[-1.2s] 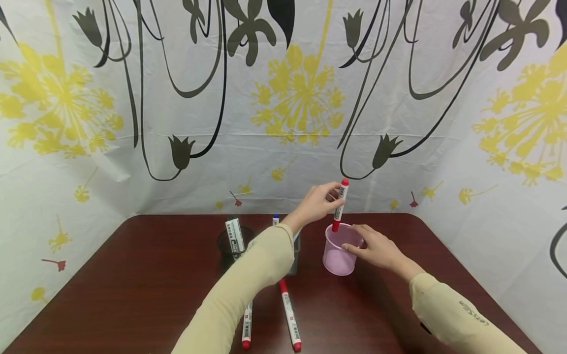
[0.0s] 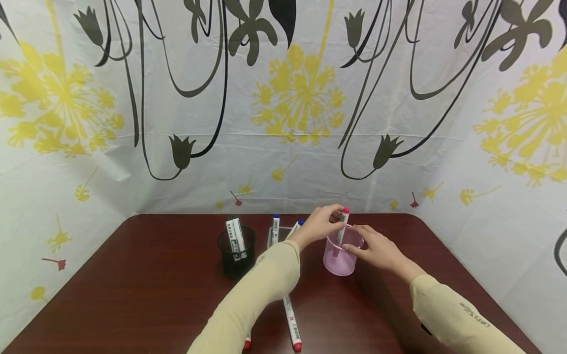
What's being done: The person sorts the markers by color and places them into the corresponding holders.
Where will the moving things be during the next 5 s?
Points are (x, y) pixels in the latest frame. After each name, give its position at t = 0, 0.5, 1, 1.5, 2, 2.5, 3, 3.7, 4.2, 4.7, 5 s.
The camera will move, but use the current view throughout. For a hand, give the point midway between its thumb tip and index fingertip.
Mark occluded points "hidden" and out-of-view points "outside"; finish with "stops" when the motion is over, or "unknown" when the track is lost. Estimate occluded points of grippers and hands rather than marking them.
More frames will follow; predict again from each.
white marker with red cap: (248, 340) (248, 340) (248, 340) (248, 340) (248, 340) (248, 340) (242, 318) (245, 330) outside (293, 334) (302, 311)
left hand: (352, 218) (350, 218) (346, 230) (325, 272) (287, 304) (258, 323) (255, 336) (269, 338) (292, 339) (313, 322) (322, 298)

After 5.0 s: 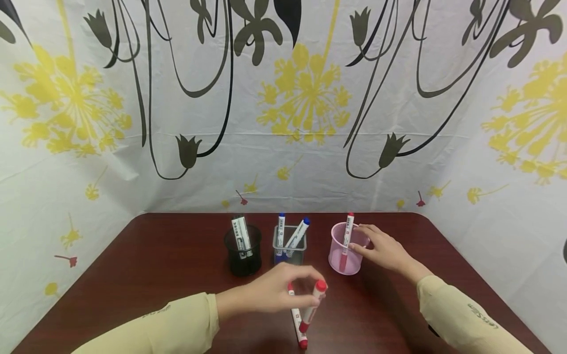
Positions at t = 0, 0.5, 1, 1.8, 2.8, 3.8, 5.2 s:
white marker with red cap: (312, 306) (326, 272) (332, 247) (339, 220) (345, 205) (353, 219) (342, 243)
left hand: (327, 296) (342, 259) (347, 234) (352, 203) (359, 189) (366, 204) (357, 219)

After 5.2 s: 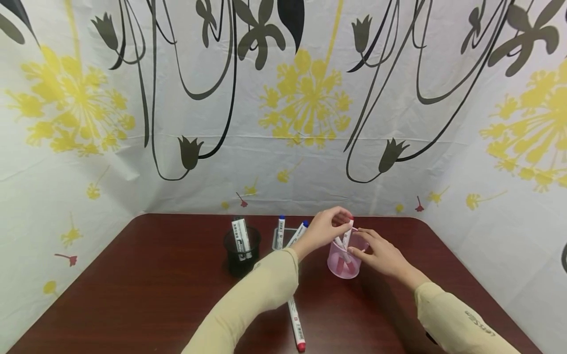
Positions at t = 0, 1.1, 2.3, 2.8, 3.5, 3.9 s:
white marker with red cap: (294, 315) (294, 315) (294, 315) (301, 313) (326, 302) (328, 298)
left hand: (357, 222) (317, 306) (303, 337) (318, 329) (337, 304) (344, 289)

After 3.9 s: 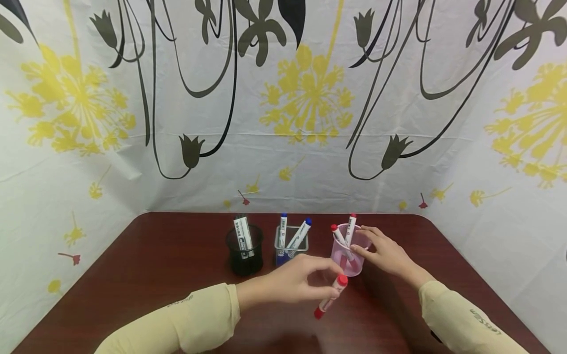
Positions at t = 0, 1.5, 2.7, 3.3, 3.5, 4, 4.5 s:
white marker with red cap: (330, 297) (349, 231) (355, 210) (353, 214) (353, 218) (351, 230) (350, 237)
left hand: (347, 288) (363, 216) (369, 195) (366, 199) (366, 204) (362, 214) (356, 214)

